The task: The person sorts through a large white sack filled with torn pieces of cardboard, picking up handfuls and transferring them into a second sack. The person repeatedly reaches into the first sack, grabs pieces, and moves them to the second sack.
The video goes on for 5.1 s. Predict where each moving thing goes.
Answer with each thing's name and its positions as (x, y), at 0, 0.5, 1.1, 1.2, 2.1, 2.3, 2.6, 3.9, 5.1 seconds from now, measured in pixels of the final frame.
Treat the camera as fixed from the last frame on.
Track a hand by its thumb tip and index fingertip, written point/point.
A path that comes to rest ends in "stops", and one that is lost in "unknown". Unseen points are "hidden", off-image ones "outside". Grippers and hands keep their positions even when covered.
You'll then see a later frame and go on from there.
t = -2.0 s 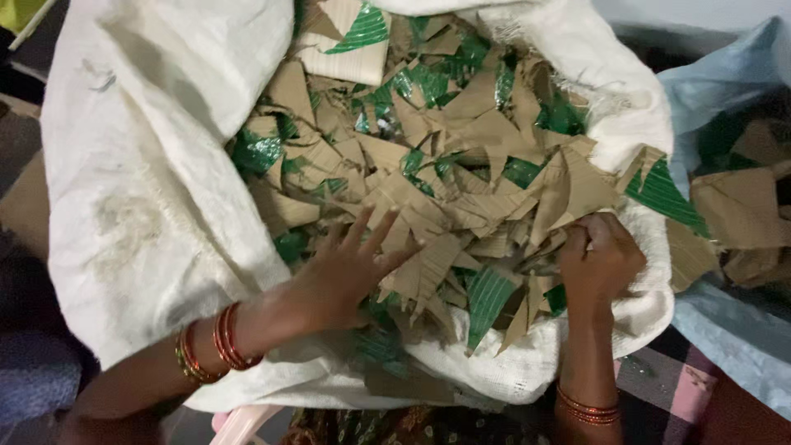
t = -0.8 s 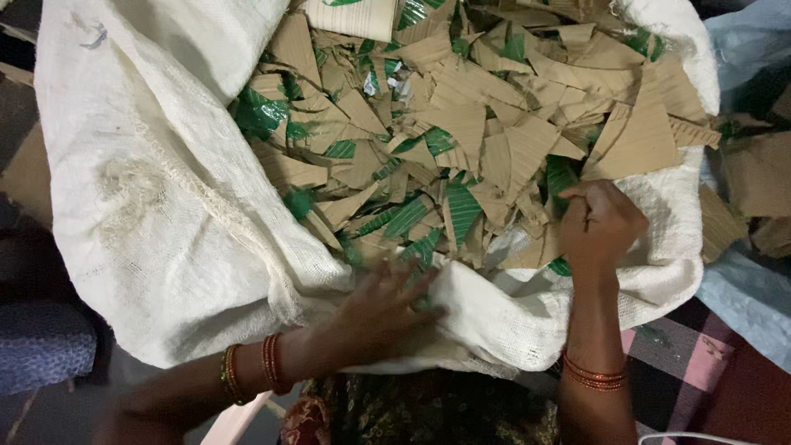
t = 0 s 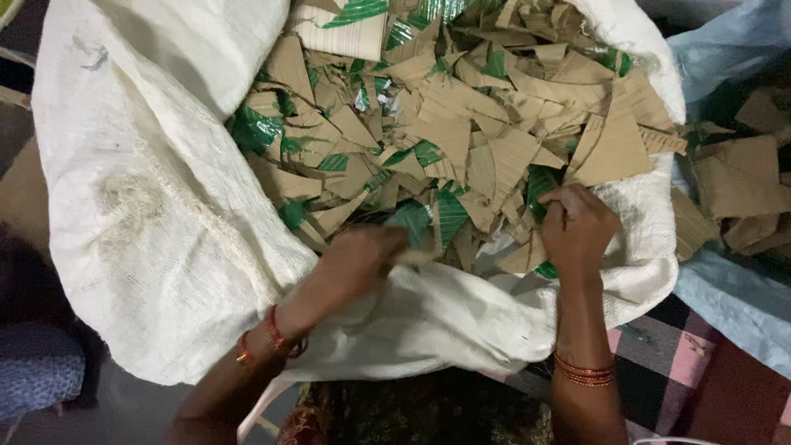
handful of torn cardboard scraps: (476, 142) (491, 138) (483, 141) (494, 133) (490, 134) (484, 141) (488, 142) (489, 130) (566, 171)
left hand: (390, 260)/(404, 250) (477, 112)/(480, 97) (470, 120)/(467, 132) (474, 118)/(468, 121) (458, 115)/(460, 109) (453, 114)/(456, 111) (428, 106)/(433, 97) (431, 142)/(430, 122) (505, 162)/(527, 162)
right hand: (562, 200)/(548, 196) (586, 185)/(601, 161) (591, 159)/(637, 126) (574, 137)/(600, 102) (560, 160)/(591, 141) (508, 168)/(519, 155) (541, 169)/(582, 143) (518, 195)/(556, 141) (563, 186)/(580, 169)

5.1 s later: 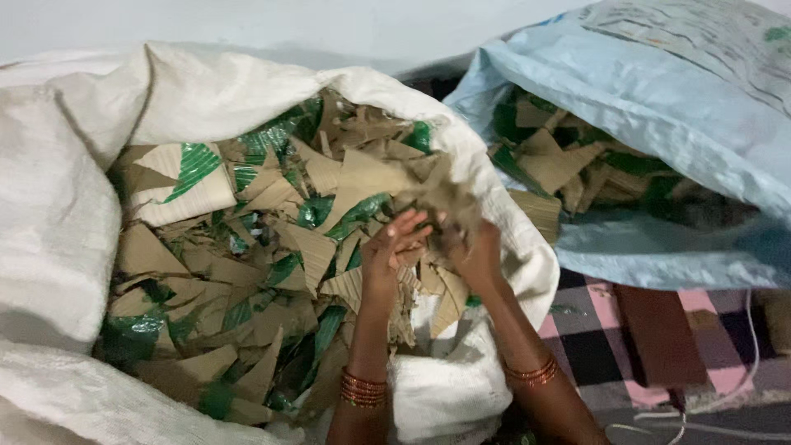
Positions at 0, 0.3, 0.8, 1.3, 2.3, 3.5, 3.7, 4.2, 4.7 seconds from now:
handful of torn cardboard scraps: (442, 208) (541, 146) (591, 165) hidden hidden hidden hidden hidden hidden
handful of torn cardboard scraps: hidden hidden hidden (363, 203) (351, 216) (358, 208) (370, 216) (377, 206) (370, 217)
left hand: (392, 228)/(409, 218) (398, 224)/(417, 215) (380, 224)/(399, 210) (302, 225)/(327, 212) (316, 217)/(305, 208) (307, 220)/(289, 200) (340, 235)/(317, 195) (342, 223)/(336, 194) (381, 238)/(353, 200)
right hand: (446, 222)/(451, 202) (568, 156)/(569, 146) (706, 83)/(715, 73) (394, 205)/(422, 154) (423, 261)/(418, 225) (452, 235)/(449, 215) (427, 251)/(432, 221) (395, 280)/(383, 254) (440, 254)/(422, 231)

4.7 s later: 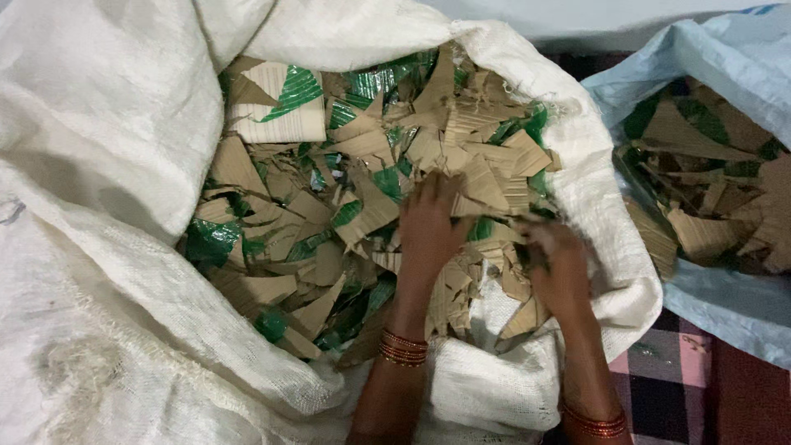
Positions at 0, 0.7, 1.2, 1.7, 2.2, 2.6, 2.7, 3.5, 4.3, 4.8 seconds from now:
handful of torn cardboard scraps: (470, 192) (476, 144) (507, 195) (516, 208) (635, 197) (708, 183) hidden hidden hidden hidden
left hand: (474, 216)/(458, 169) (444, 201)/(439, 176) (488, 225)/(482, 242) (511, 229)/(494, 250) (507, 219)/(513, 209) (505, 209)/(508, 203) (504, 206)/(506, 200) (481, 191)/(489, 186) (475, 200)/(446, 156) (487, 211)/(451, 153)
right hand: (533, 252)/(522, 221) (554, 252)/(579, 209) (560, 236)/(573, 213) (507, 257)/(547, 208) (631, 221)/(666, 211) outside outside (743, 141)/outside (505, 211)/(535, 180) (482, 224)/(520, 175)

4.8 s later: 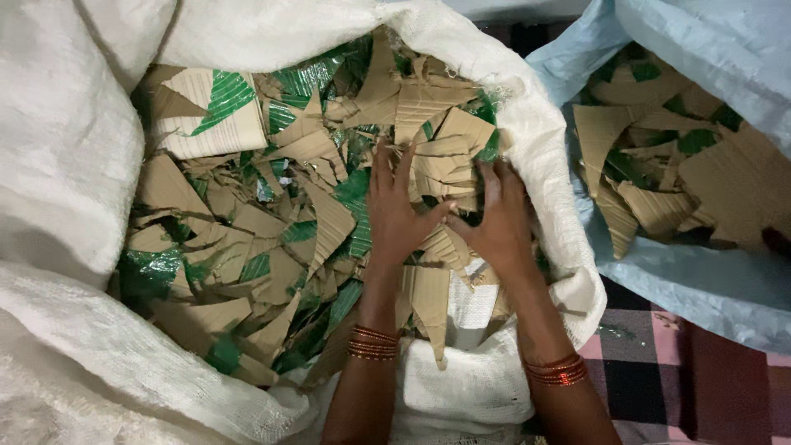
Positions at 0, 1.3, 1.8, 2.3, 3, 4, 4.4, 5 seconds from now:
handful of torn cardboard scraps: (442, 161) (416, 149) (422, 150) (437, 158) (421, 165) (462, 182) (469, 183) (432, 184)
left hand: (454, 201)/(409, 144) (380, 179)/(387, 199) (363, 186)/(374, 199) (426, 197)/(432, 192) (415, 187)/(407, 182) (443, 215)/(431, 202) (447, 218)/(432, 190) (413, 218)/(398, 221)
right hand: (451, 215)/(484, 160) (475, 203)/(491, 156) (505, 201)/(506, 167) (476, 209)/(477, 184) (431, 234)/(437, 215) (468, 211)/(488, 182) (480, 215)/(497, 179) (503, 181)/(509, 167)

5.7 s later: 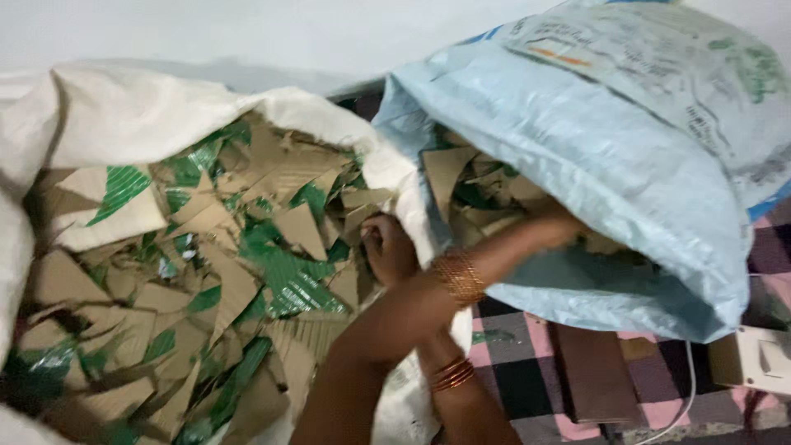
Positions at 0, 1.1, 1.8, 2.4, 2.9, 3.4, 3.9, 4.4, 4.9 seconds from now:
handful of torn cardboard scraps: hidden hidden (303, 226) (298, 213) (250, 215) (273, 239) (271, 257) (301, 261) (286, 238)
left hand: (610, 203)/(618, 193) (394, 229)/(397, 210) (293, 237)/(251, 211) (278, 246)/(263, 213) (200, 247)/(185, 224) (247, 262)/(234, 231) (241, 260)/(240, 234) (301, 300)/(268, 233) (225, 248)/(213, 219)
right hand: (365, 233)/(367, 225) (360, 235)/(360, 230) (337, 239)/(351, 226) (329, 255)/(339, 210) (338, 238)/(328, 221) (306, 292)/(320, 238) (291, 358)/(290, 268) (352, 271)/(350, 238) (332, 263)/(338, 228)

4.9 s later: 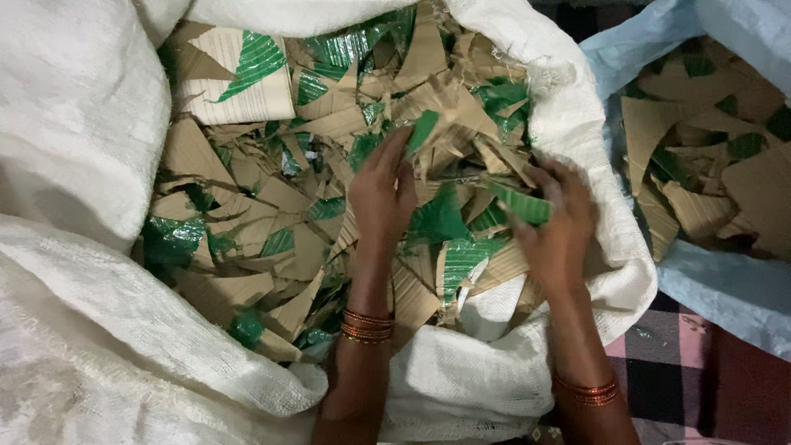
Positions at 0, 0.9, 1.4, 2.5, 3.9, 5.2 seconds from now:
handful of torn cardboard scraps: (476, 167) (514, 194) (466, 178) hidden hidden hidden
left hand: (405, 161)/(406, 126) (515, 240)/(521, 221) (472, 179)/(464, 190) (530, 219)/(543, 198) (511, 194)/(516, 181) (377, 140)/(384, 137)
right hand: (508, 207)/(535, 170) (542, 222)/(563, 183) (468, 238)/(492, 181) (774, 128)/(773, 145) outside (407, 164)/(392, 126)

